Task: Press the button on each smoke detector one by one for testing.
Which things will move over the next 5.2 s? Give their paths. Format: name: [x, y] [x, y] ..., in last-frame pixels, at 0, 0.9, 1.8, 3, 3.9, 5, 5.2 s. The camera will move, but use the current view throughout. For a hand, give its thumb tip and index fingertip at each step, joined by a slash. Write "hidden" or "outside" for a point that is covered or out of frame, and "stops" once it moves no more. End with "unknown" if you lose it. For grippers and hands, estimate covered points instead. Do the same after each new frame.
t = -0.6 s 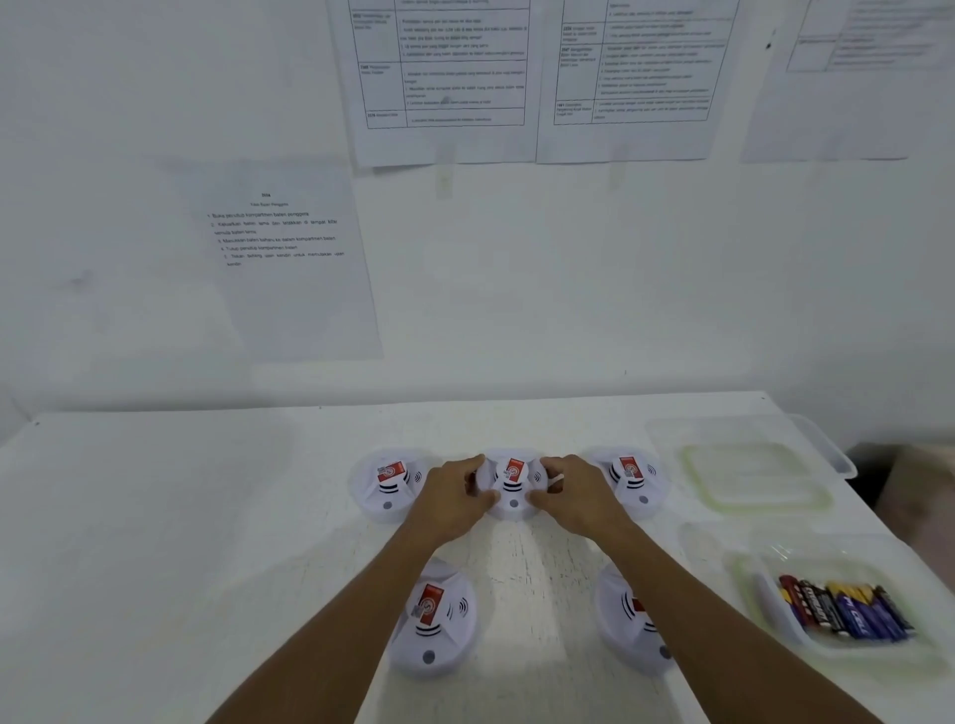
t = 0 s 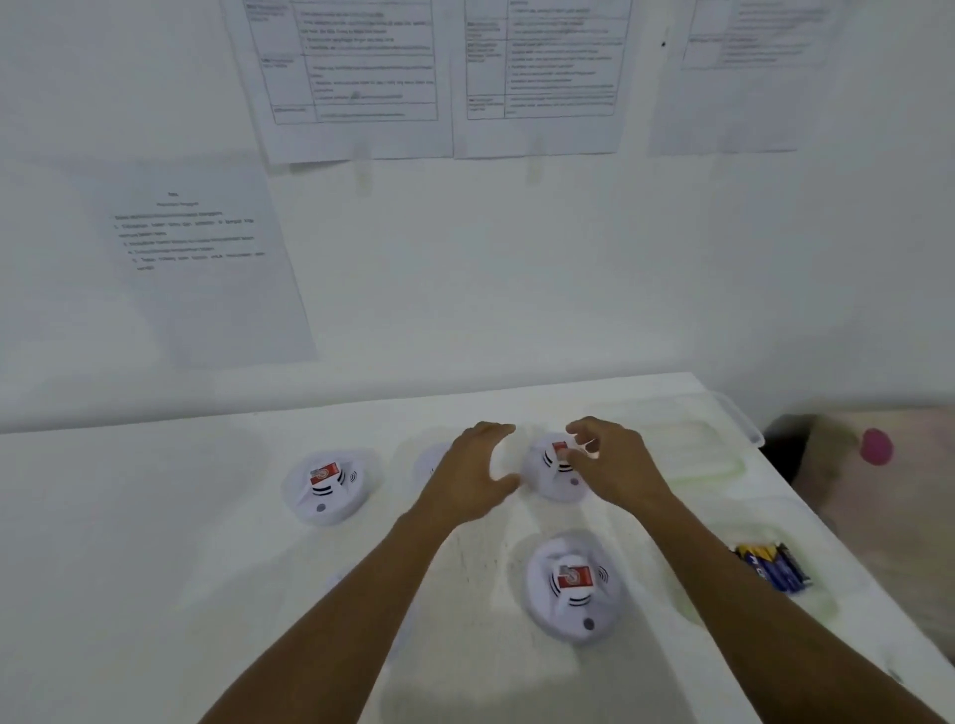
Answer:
white smoke detector with red label: [557, 464] [554, 428] [569, 427] [569, 426] [568, 432] stops
left hand: [517, 476]/[509, 429] [540, 451]/[526, 405] [559, 442]/[546, 402] stops
right hand: [568, 451]/[568, 431] [558, 455]/[575, 410] [574, 457]/[583, 397] [588, 445]/[586, 397] stops

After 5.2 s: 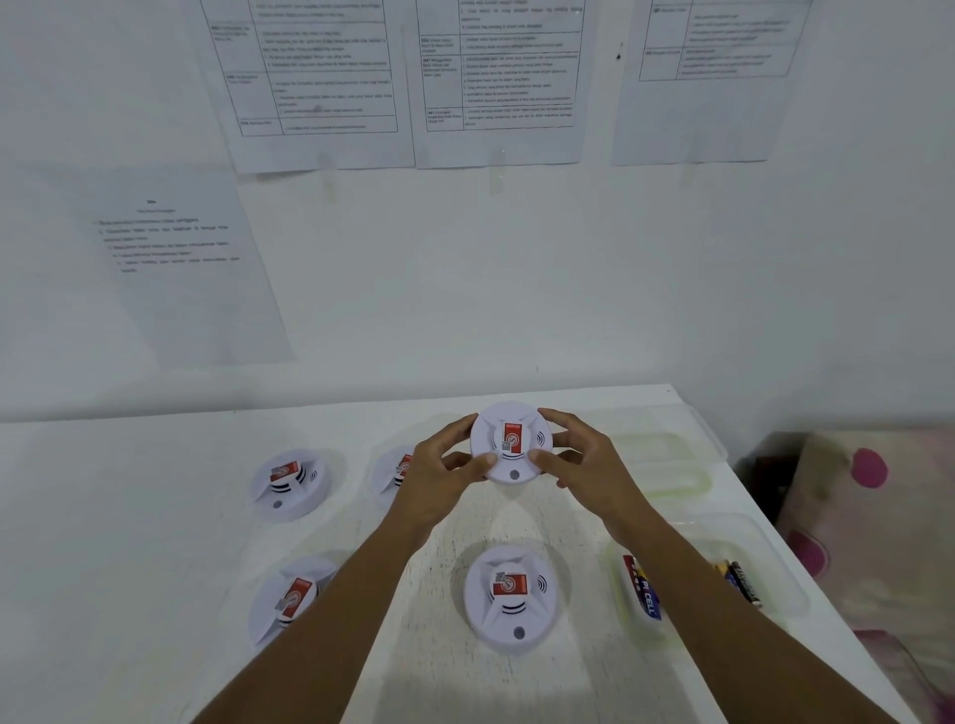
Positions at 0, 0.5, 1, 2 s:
white smoke detector with red label: [510, 440] [511, 440] [511, 440] [507, 467]
left hand: [499, 452]/[491, 414] [500, 451]/[491, 415] [500, 450]/[491, 414] [494, 478]/[482, 451]
right hand: [529, 448]/[534, 411] [529, 447]/[536, 410] [529, 447]/[537, 408] [523, 473]/[528, 438]

